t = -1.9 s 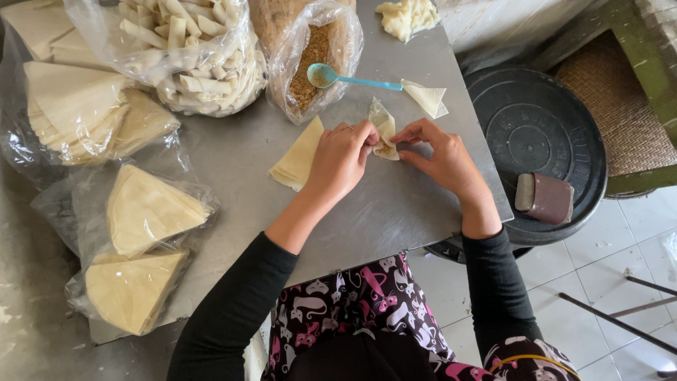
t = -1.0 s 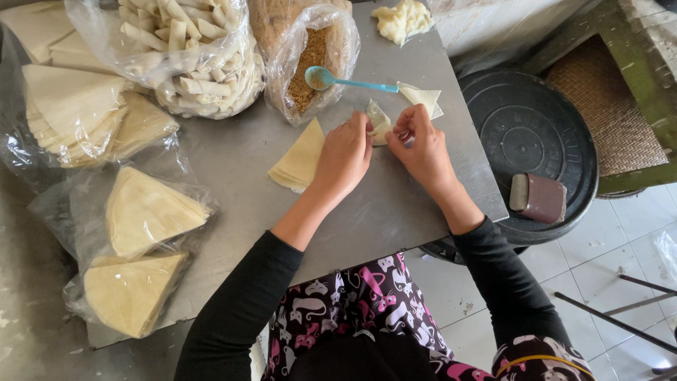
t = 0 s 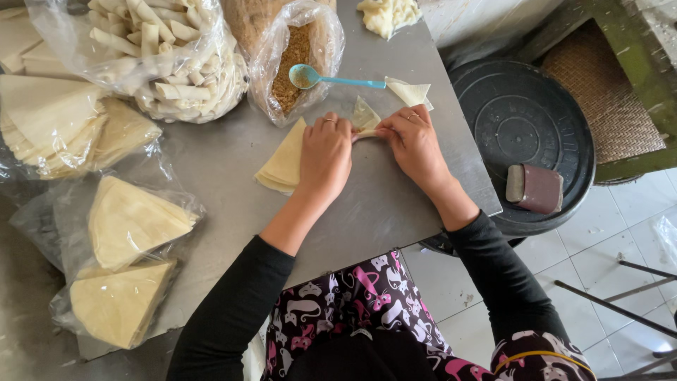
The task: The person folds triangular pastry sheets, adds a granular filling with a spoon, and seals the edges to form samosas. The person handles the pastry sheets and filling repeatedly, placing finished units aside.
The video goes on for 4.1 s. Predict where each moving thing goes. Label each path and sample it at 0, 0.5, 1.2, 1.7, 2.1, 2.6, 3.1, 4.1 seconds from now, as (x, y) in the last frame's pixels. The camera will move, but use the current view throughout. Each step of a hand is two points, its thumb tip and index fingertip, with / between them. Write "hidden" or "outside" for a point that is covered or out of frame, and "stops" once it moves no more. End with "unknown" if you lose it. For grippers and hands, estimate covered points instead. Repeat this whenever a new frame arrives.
filled pastry wrapper roll: (365, 126) (362, 124) (362, 119) (361, 118) (356, 106) (365, 93) (151, 15) hidden
left hand: (353, 135)/(348, 135) (351, 132)/(348, 132) (353, 121)/(347, 123) (353, 116)/(345, 120) (345, 103)/(327, 86) (368, 124)/(353, 109) (432, 212)/(438, 215) (437, 223)/(445, 216)
right hand: (378, 132)/(380, 126) (374, 132)/(369, 126) (372, 121)/(371, 117) (370, 115)/(375, 106) (385, 113)/(364, 87) (371, 100)/(359, 79) unknown

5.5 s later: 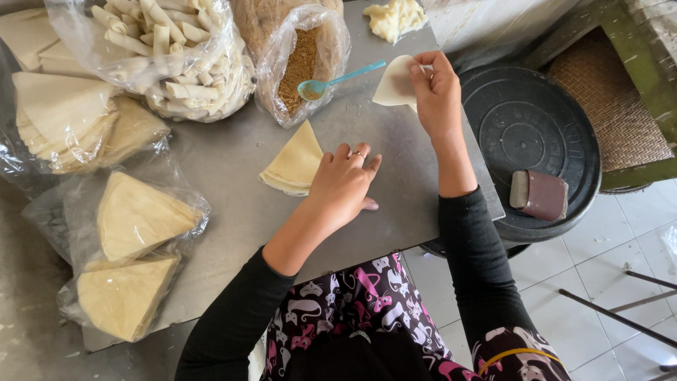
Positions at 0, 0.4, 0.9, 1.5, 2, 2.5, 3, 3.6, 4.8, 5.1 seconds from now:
thin triangular pastry sheet: (397, 85) (393, 86) (393, 84) (392, 86) (395, 84) (394, 86) (393, 87) (376, 129) (377, 145) (377, 145)
small folded pastry piece: (416, 100) (416, 100) (416, 100) (416, 100) (416, 100) (416, 100) (416, 100) (416, 100) (363, 102) (366, 101)
left hand: (372, 207)/(376, 157) (390, 205)/(365, 175) (386, 200)/(382, 165) (390, 204)/(377, 180) (379, 195)/(378, 164) (396, 210)/(379, 184) (327, 75)/(316, 71) (323, 93)/(321, 83) (361, 104)/(353, 100) (357, 103)/(349, 101)
right hand: (413, 65)/(412, 65) (409, 65)/(409, 67) (409, 64)/(410, 64) (408, 66)/(409, 67) (410, 65)/(411, 65) (408, 67)/(409, 66) (408, 66)/(406, 63) (383, 134)/(369, 113) (376, 119)/(374, 86) (374, 110)/(375, 96)

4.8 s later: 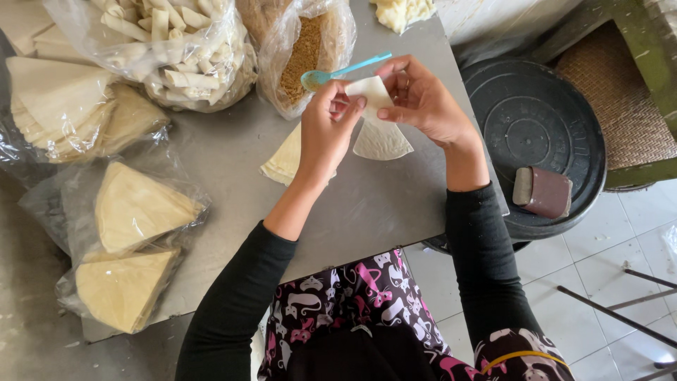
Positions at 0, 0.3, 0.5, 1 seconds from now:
right hand: (381, 114)/(380, 79) (379, 104)/(381, 90) (381, 108)/(391, 89) (376, 105)/(374, 94)

